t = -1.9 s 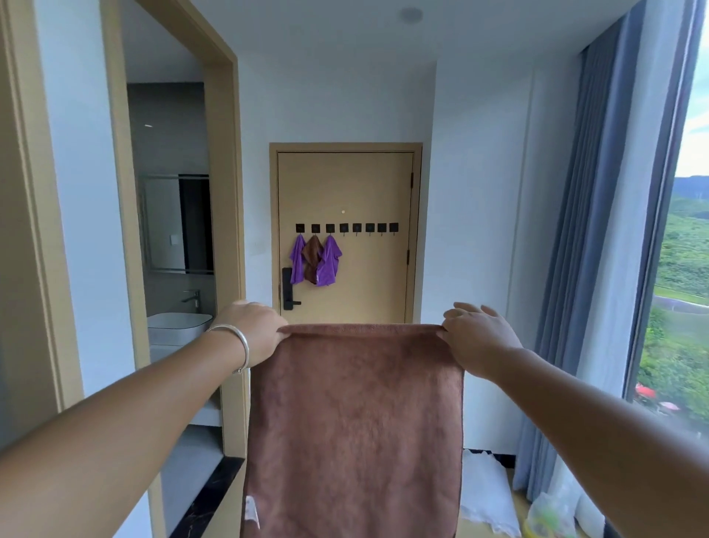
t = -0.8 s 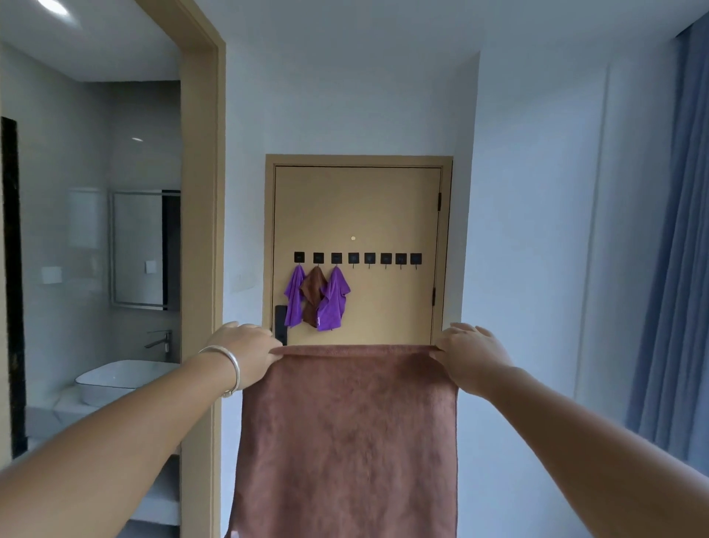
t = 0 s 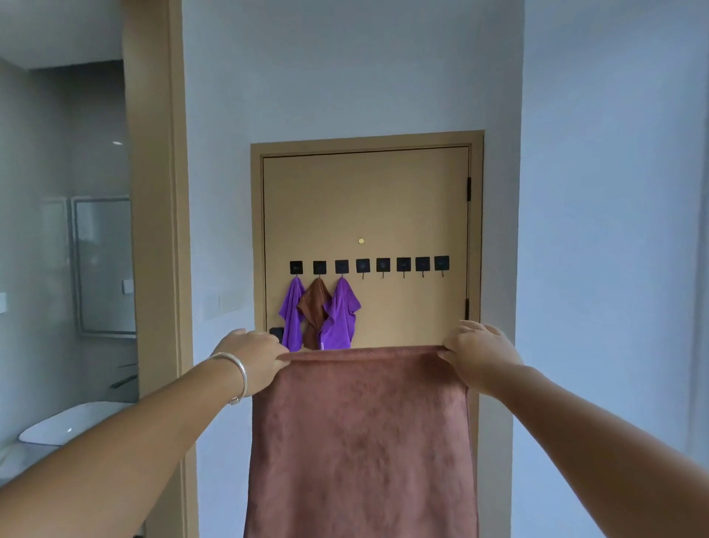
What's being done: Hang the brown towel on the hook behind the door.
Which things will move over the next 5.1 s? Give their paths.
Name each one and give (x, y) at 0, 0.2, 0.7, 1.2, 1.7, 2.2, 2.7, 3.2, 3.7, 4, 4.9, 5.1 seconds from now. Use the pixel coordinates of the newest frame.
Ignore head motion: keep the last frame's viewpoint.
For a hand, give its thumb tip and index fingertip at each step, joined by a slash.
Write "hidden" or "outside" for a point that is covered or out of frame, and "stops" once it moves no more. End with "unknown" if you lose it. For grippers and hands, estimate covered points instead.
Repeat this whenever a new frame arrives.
brown towel: (361, 449) (378, 400) (368, 358) (346, 327) (348, 313) (359, 291) (358, 290) (358, 295) (357, 288) (357, 288) hidden hidden
left hand: (284, 348)/(274, 368) (310, 323)/(300, 339) (326, 313)/(319, 324) (322, 297)/(317, 304) (325, 291)/(325, 296) (333, 279)/(342, 277) (344, 278)/(349, 277) (351, 293)/(354, 295) (393, 285)/(399, 279) (420, 292)/(425, 284) (457, 317)/(475, 299) (457, 335)/(482, 313)
right hand: (437, 345)/(443, 355) (437, 320)/(439, 326) (419, 315)/(422, 320) (393, 299)/(397, 304) (386, 289)/(388, 295) (389, 273)/(383, 275) (377, 278)/(374, 275) (371, 293)/(371, 293) (420, 295)/(420, 292) (445, 300)/(448, 291) (459, 333)/(479, 314) (446, 358)/(469, 337)

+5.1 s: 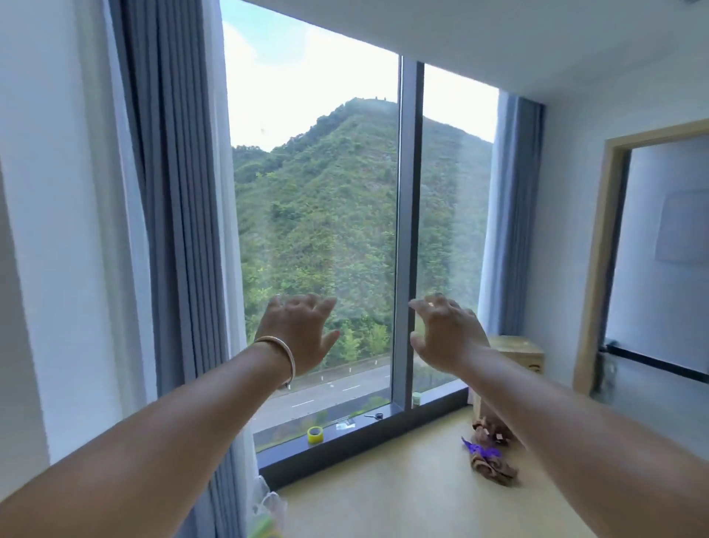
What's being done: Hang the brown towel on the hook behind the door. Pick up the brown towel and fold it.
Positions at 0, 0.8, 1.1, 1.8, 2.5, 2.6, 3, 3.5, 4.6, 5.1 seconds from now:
left hand: (342, 328)/(334, 292) (696, 366)/(686, 333) outside outside outside outside outside outside (664, 304)/(649, 296) (578, 310)/(565, 303)
right hand: (410, 331)/(410, 299) outside outside outside outside outside outside outside (695, 303)/(684, 294) (602, 303)/(591, 297)

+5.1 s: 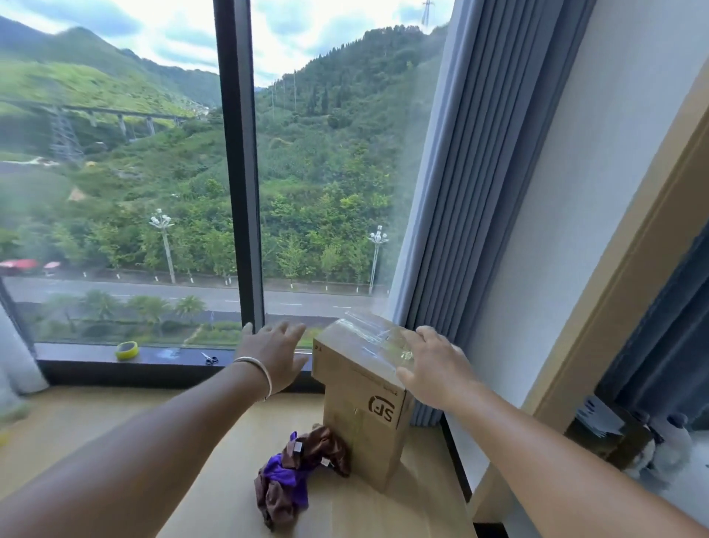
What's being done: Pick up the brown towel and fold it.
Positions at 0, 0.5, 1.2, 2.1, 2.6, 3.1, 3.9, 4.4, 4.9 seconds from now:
brown towel: (333, 451) (333, 451) (333, 451) (334, 456) (291, 426) (213, 430) (150, 449) (190, 497) outside
brown towel: (302, 449) (302, 449) (302, 449) (299, 456) (253, 472) outside outside stops
left hand: (310, 352)/(304, 321) (261, 366)/(254, 348) (274, 448)/(267, 441) (284, 453)/(282, 452) (220, 451)/(220, 450) (128, 515)/(127, 515) (128, 469)/(134, 478) outside outside
right hand: (400, 365)/(400, 331) (319, 367)/(318, 345) (315, 435)/(310, 424) (311, 432)/(312, 434) (268, 391)/(270, 393) (164, 397)/(175, 397) (157, 388)/(159, 382) (161, 428)/(166, 421) outside

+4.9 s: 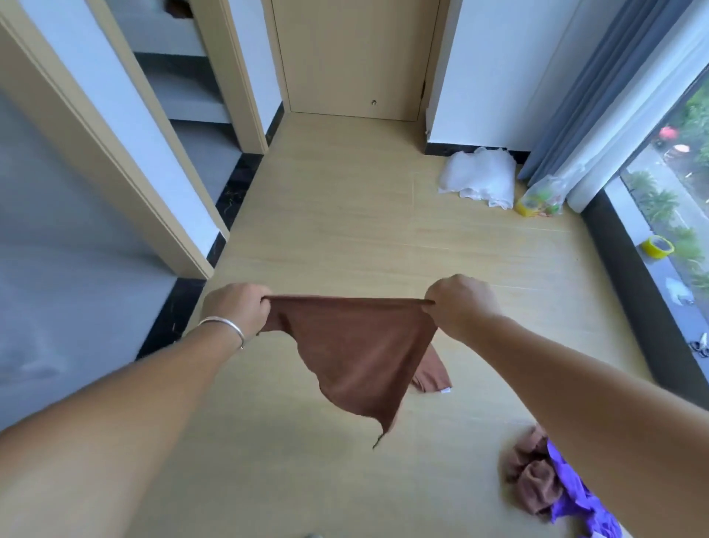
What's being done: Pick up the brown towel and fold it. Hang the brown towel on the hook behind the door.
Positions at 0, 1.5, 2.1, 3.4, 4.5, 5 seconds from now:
brown towel: (360, 349) (302, 464) (312, 450) (309, 410) (273, 238) outside
left hand: (258, 299)/(264, 308) (246, 491)/(250, 485) (290, 440)/(292, 421) (284, 458)/(288, 447) (170, 188)/(162, 209) unknown
right hand: (423, 299)/(429, 303) (355, 463)/(357, 464) (339, 424)/(331, 412) (348, 442)/(345, 431) (385, 169)/(400, 188) unknown

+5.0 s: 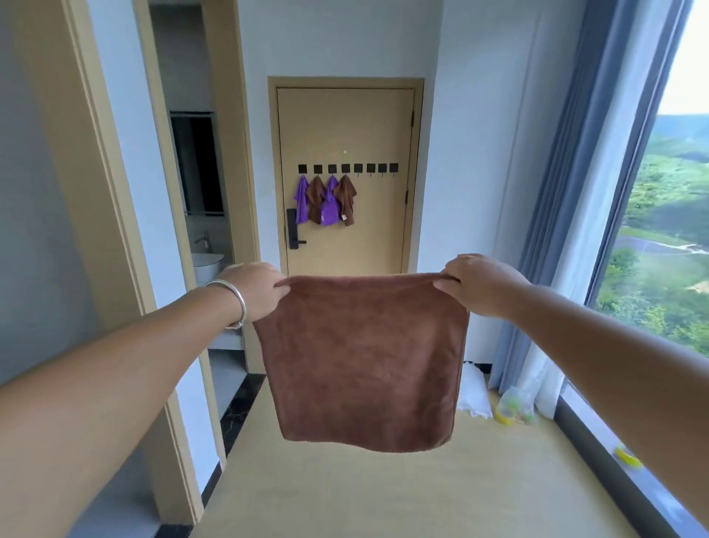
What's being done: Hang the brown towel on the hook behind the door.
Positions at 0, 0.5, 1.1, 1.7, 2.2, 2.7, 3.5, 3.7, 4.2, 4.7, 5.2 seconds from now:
brown towel: (363, 361) (390, 366) (368, 327) (329, 271) (342, 258) (349, 240) (339, 225) (342, 224) (357, 217) (355, 216) (350, 209)
left hand: (288, 281)/(275, 300) (300, 262)/(290, 280) (304, 248)/(298, 260) (286, 227)/(282, 237) (305, 214)/(300, 223) (317, 212)/(314, 219) (318, 202)/(315, 205) (322, 205)/(318, 208) (336, 199)/(334, 203) (337, 200)/(334, 203) (335, 193)/(333, 197)
right hand: (436, 277)/(446, 291) (462, 259)/(467, 268) (425, 242)/(432, 250) (375, 223)/(382, 232) (379, 210)/(383, 217) (380, 211)/(385, 218) (366, 201)/(369, 206) (367, 203)/(370, 208) (376, 197)/(378, 201) (373, 198)/(375, 202) (369, 192)/(371, 195)

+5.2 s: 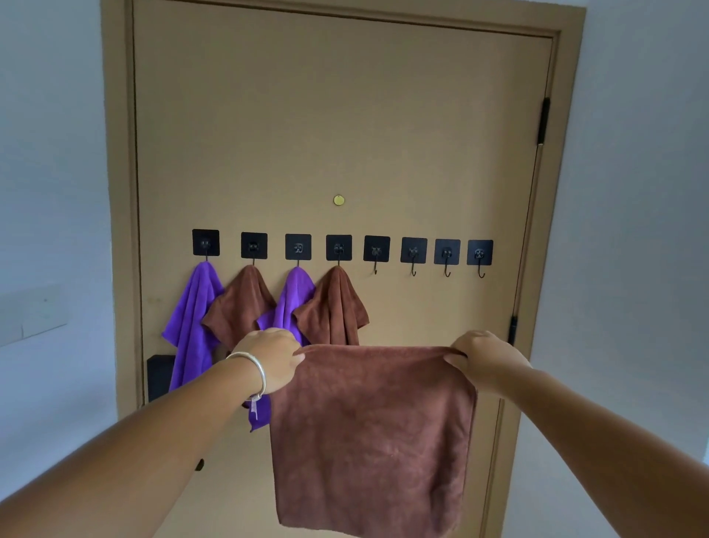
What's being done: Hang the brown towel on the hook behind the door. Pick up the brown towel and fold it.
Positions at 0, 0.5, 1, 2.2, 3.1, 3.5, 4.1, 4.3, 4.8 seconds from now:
brown towel: (372, 439) (377, 392) (391, 338) (375, 330) (379, 328) (379, 328) hidden hidden hidden
left hand: (303, 348)/(294, 356) (320, 321)/(316, 331) (327, 291)/(346, 294) (360, 307)/(364, 307) (458, 301)/(462, 289) (509, 330)/(523, 307) outside outside unknown
right hand: (446, 348)/(449, 356) (433, 317)/(435, 325) (441, 285)/(427, 288) (385, 313)/(378, 300) (475, 325)/(475, 315) (553, 342)/(563, 327) outside unknown

